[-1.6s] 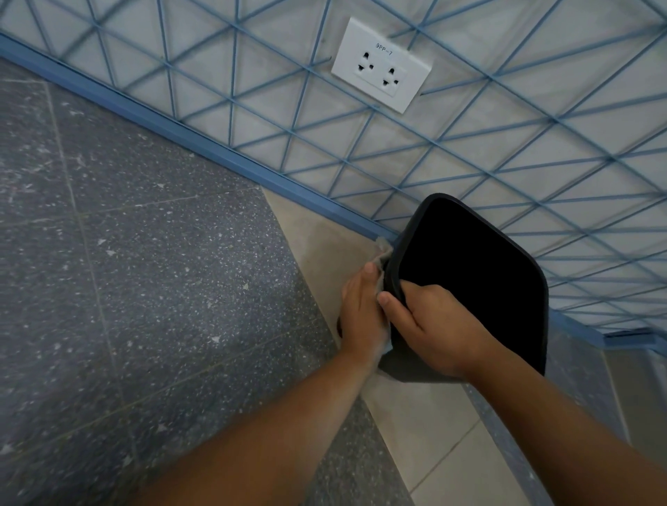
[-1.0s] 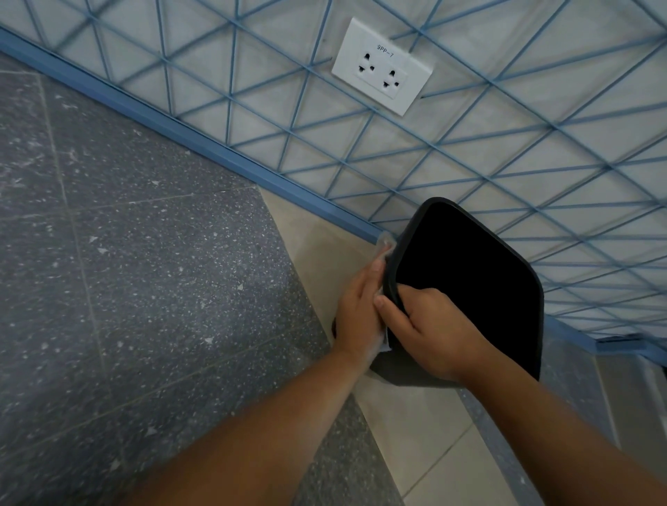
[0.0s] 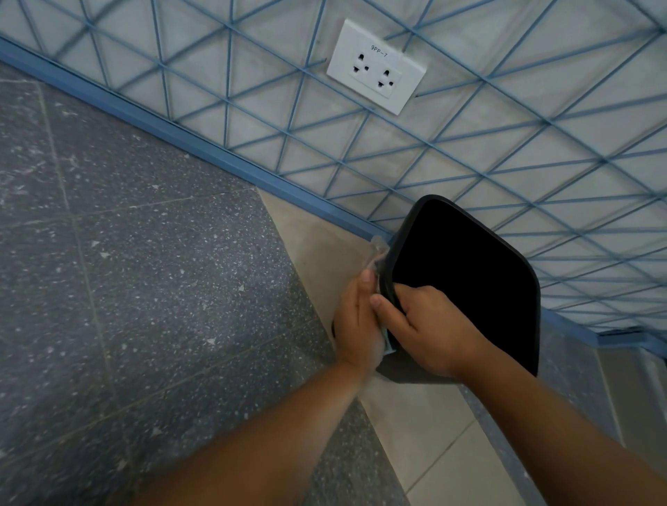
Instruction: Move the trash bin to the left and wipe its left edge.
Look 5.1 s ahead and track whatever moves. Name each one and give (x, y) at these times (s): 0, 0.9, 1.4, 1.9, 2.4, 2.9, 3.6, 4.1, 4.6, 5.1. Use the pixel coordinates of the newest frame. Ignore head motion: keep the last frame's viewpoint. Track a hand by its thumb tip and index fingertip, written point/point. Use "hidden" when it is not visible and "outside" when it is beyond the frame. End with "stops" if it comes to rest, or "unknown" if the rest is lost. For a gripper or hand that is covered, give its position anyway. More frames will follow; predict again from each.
black plastic trash bin: (459, 285) (459, 287) (462, 283) (461, 283) (443, 289) (450, 297) (458, 297) stops
gray cleaning cloth: (377, 266) (374, 272) (376, 264) (377, 273) (372, 274) (377, 281) (379, 282) (370, 326) (365, 330) (360, 333)
left hand: (364, 270)/(386, 266) (362, 286)/(381, 275) (372, 273)/(380, 278) (367, 269)/(383, 270) (362, 284)/(390, 293) (367, 280)/(393, 284) (366, 274)/(388, 282) (353, 297)/(357, 300) (345, 299)/(352, 299) (346, 302)/(359, 301)
right hand: (372, 296)/(388, 321) (374, 297)/(389, 325) (375, 295)/(394, 324) (378, 295)/(397, 323) (379, 303)/(403, 330) (377, 308)/(400, 333) (379, 299)/(403, 326) (384, 312)/(407, 326) stops

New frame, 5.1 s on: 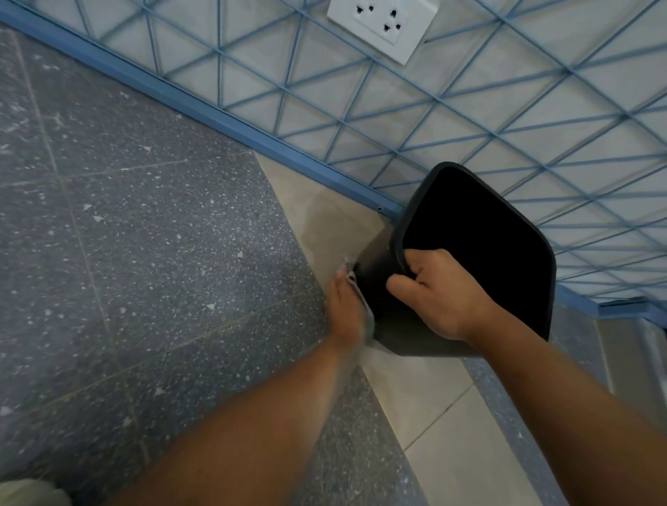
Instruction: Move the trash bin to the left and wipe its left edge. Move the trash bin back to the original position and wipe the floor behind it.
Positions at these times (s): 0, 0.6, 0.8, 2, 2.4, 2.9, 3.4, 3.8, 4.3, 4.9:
black plastic trash bin: (464, 258) (466, 256) (467, 257) (469, 253) (463, 249) (461, 249) (478, 276) (465, 249) (460, 210) (460, 210)
gray cleaning cloth: (361, 298) (365, 285) (376, 285) (378, 252) (352, 285) (353, 202) (395, 252) (384, 217) (349, 182) (288, 204)
left hand: (346, 267)/(360, 267) (349, 259)/(360, 260) (353, 252)/(370, 251) (368, 246)/(381, 224) (336, 257)/(350, 258) (336, 187)/(350, 194) (432, 225)/(402, 227) (415, 196)/(401, 196) (390, 119)/(375, 154) (291, 173)/(308, 188)
right hand: (386, 275)/(408, 287) (384, 270)/(403, 286) (385, 271)/(407, 287) (378, 260)/(408, 288) (391, 278)/(421, 298) (427, 264)/(446, 284) (543, 275)/(576, 275) (554, 259)/(553, 263) (501, 175)/(508, 184) (296, 192)/(294, 189)

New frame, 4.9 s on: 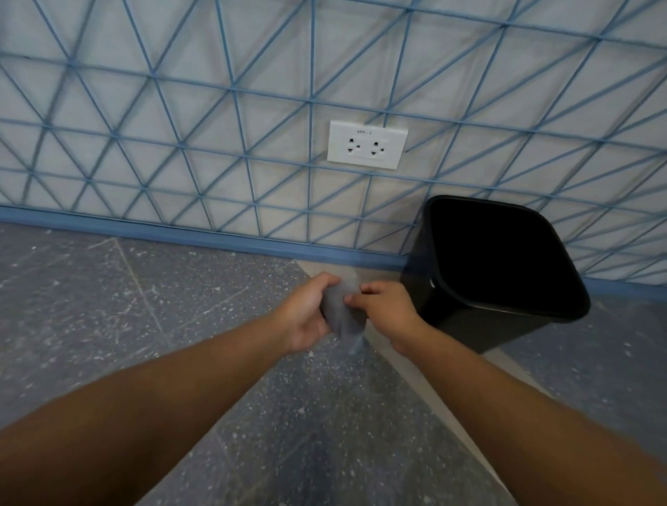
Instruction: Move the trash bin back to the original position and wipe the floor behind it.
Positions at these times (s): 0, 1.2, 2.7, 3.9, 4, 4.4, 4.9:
gray cleaning cloth: (343, 311) (335, 281) (329, 304) (338, 296) (339, 294) (338, 294) (333, 295)
left hand: (337, 284)/(354, 291) (331, 259)/(338, 258) (320, 287)/(351, 271) (323, 278)/(319, 271) (322, 277)/(318, 272) (328, 285)/(327, 270) (324, 286)/(322, 271)
right hand: (347, 300)/(345, 300) (346, 245)/(353, 266) (352, 262)/(355, 250) (360, 277)/(361, 277) (360, 276)/(361, 276) (346, 295)/(350, 285) (346, 307)/(350, 298)

